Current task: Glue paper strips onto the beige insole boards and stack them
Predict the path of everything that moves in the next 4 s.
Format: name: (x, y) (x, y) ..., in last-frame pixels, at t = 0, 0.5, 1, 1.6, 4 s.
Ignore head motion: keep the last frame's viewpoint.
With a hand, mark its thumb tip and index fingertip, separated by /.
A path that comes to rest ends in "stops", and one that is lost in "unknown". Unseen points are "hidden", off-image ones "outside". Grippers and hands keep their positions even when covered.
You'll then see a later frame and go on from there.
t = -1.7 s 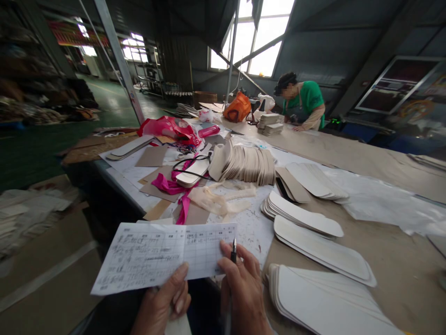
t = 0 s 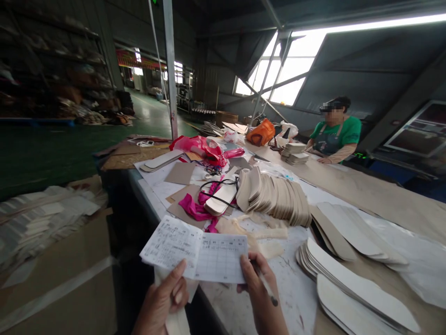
printed paper form: (197, 253) (193, 219) (200, 183) (204, 178) (201, 194)
black pen: (266, 284) (245, 234) (232, 189) (226, 181) (261, 291)
bundle of paper strips: (174, 312) (161, 249) (170, 194) (174, 187) hidden
left hand: (189, 260)/(179, 278) (176, 219)/(167, 229) (183, 187)/(176, 195) (184, 182)/(184, 185) (236, 312)/(225, 321)
right hand: (242, 254)/(239, 263) (229, 218)/(229, 225) (225, 180)/(225, 185) (225, 174)/(224, 175) (246, 294)/(247, 302)

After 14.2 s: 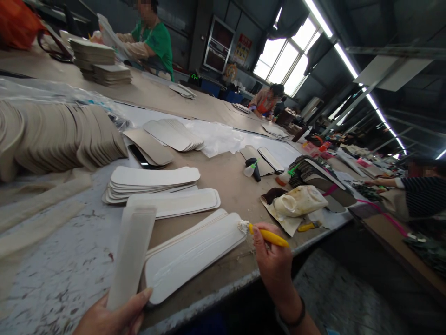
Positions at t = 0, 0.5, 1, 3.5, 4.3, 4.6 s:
bundle of paper strips: hidden hidden (129, 260) (125, 258) (117, 262) (128, 250)
yellow glue brush: (265, 234) (251, 239) (219, 256) (200, 245) (177, 240) (176, 241)
right hand: (256, 229)/(254, 228) (244, 239)/(239, 232) (218, 252)/(214, 251) (190, 266)/(207, 259) (173, 257)/(182, 257) (178, 258)/(187, 254)

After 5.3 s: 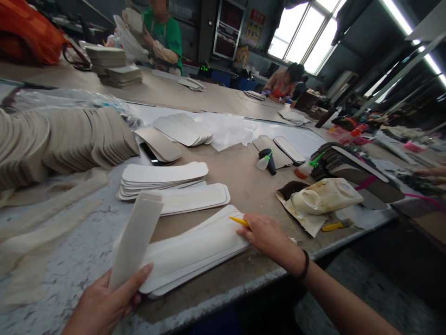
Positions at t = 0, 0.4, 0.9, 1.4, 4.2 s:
bundle of paper strips: (134, 244) (134, 246) (115, 254) (99, 264) (137, 250)
yellow glue brush: (242, 222) (252, 223) (265, 228) (264, 235) (241, 262)
beige insole board: (195, 254) (195, 254) (193, 255) (193, 251) (185, 203)
single paper strip: (195, 252) (198, 252) (194, 255) (194, 252) (185, 205)
left hand: (157, 262)/(139, 285) (160, 262)/(139, 290) (145, 269)/(131, 287) (132, 268)/(131, 282) (153, 274)/(148, 274)
right hand: (241, 228)/(245, 229) (249, 224)/(249, 225) (248, 227)/(257, 242) (245, 222)/(252, 234) (220, 257)/(219, 264)

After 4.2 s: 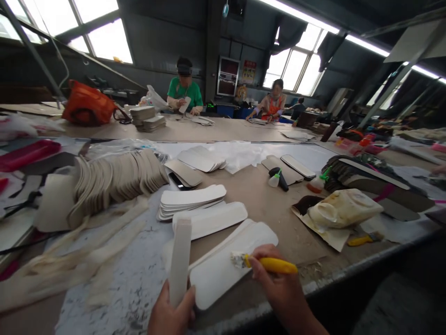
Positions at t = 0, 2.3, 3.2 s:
bundle of paper strips: (180, 261) (191, 288) (176, 279)
yellow glue brush: (266, 264) (274, 238) (218, 259)
single paper strip: hidden (258, 222) (228, 270)
left hand: (195, 281)/(188, 284) (203, 291)/(199, 312) (196, 284)/(188, 288)
right hand: (249, 260)/(249, 267) (251, 235)/(256, 242) (219, 268)/(227, 268)

